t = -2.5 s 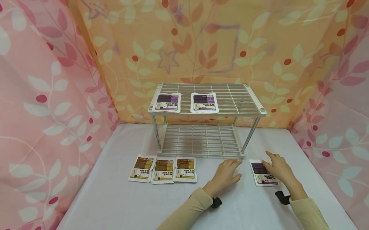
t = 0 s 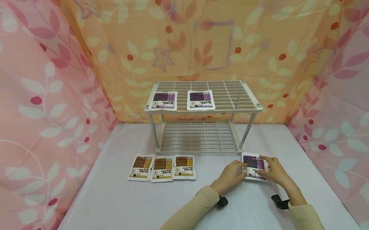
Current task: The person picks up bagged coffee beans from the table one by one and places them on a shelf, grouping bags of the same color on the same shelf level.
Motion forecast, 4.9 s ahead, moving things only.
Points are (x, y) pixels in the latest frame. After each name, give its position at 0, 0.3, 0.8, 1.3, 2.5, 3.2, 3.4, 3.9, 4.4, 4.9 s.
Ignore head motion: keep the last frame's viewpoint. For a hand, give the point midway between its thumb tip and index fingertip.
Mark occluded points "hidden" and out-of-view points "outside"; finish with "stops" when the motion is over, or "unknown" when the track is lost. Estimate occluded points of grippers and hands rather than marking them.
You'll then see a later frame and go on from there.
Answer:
purple and white coffee bag: (254, 167) (254, 163) (252, 155) (251, 149) (246, 134) (245, 125) (244, 123) (244, 117) (243, 111) (242, 107)
left hand: (248, 170) (247, 167) (245, 161) (243, 157) (236, 143) (234, 135) (233, 133) (234, 130) (235, 128) (236, 121)
right hand: (259, 166) (259, 163) (257, 156) (256, 152) (252, 143) (250, 137) (249, 134) (249, 130) (250, 124) (252, 119)

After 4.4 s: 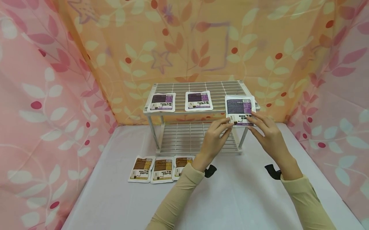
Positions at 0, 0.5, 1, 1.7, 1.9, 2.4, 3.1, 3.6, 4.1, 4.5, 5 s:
purple and white coffee bag: (240, 111) (239, 107) (237, 104) (237, 100) stops
left hand: (233, 128) (234, 121) (233, 115) (231, 111) (232, 111) (231, 113) (233, 113) (230, 116) (224, 124) (217, 131) (207, 137)
right hand: (248, 123) (249, 118) (247, 112) (246, 109) (245, 109) (245, 107) (244, 106) (239, 110) (233, 118) (229, 124) (224, 131)

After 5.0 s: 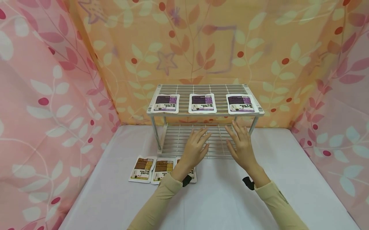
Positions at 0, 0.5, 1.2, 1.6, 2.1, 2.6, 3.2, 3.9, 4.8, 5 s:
brown and white coffee bag: (190, 172) (190, 172) (190, 172) (190, 172) (190, 172) (191, 165) (190, 165) (194, 160) (203, 155) (205, 154)
left hand: (210, 139) (202, 146) (194, 157) (187, 160) (181, 165) (179, 168) (179, 170) (183, 169) (196, 166) (199, 166)
right hand: (227, 134) (217, 143) (205, 155) (201, 162) (197, 168) (195, 171) (193, 174) (197, 172) (210, 165) (213, 164)

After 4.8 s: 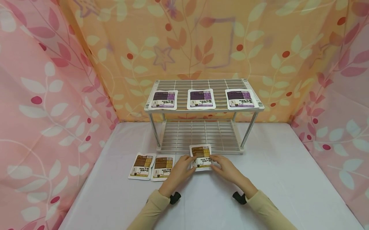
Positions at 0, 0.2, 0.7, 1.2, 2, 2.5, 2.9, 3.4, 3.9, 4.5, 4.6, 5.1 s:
brown and white coffee bag: (201, 158) (204, 156) (211, 152) (215, 149) (223, 145) (225, 143) (227, 141) stops
left hand: (196, 163) (199, 163) (206, 159) (210, 157) (218, 152) (221, 149) (223, 148) (224, 146) (223, 145) (214, 150) (212, 150) (204, 152)
right hand: (209, 162) (212, 161) (219, 157) (223, 155) (230, 151) (232, 148) (231, 148) (230, 147) (229, 146) (218, 146) (216, 147) (208, 150)

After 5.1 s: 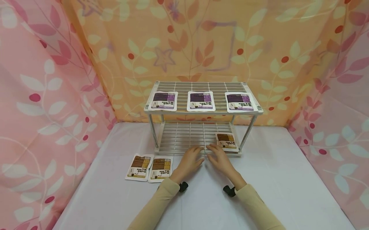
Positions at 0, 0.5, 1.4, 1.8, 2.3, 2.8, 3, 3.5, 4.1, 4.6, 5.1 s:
brown and white coffee bag: (161, 169) (161, 169) (161, 169) (161, 169) (161, 169) (165, 168) (165, 168) (164, 168) (164, 169) (165, 169) (169, 167)
left hand: (203, 154) (195, 157) (184, 160) (179, 162) (171, 166) (164, 169) (162, 171) (161, 172) (163, 175) (164, 175) (165, 177)
right hand: (207, 152) (200, 155) (190, 159) (186, 162) (180, 166) (174, 170) (171, 172) (169, 173) (169, 173) (169, 173) (173, 172)

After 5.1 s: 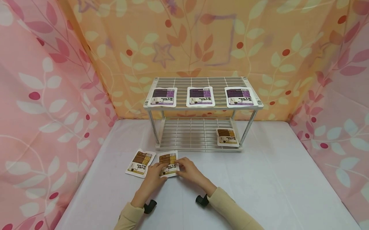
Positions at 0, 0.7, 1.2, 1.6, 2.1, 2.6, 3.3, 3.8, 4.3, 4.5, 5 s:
brown and white coffee bag: (168, 164) (172, 161) (178, 158) (182, 158) (188, 155) (194, 152) (197, 145) (198, 140) stops
left hand: (166, 173) (168, 170) (173, 168) (177, 166) (183, 164) (188, 159) (192, 153) (193, 148) stops
right hand: (174, 168) (180, 166) (185, 164) (190, 162) (196, 161) (201, 157) (204, 152) (204, 148) (204, 145) (204, 146) (201, 146)

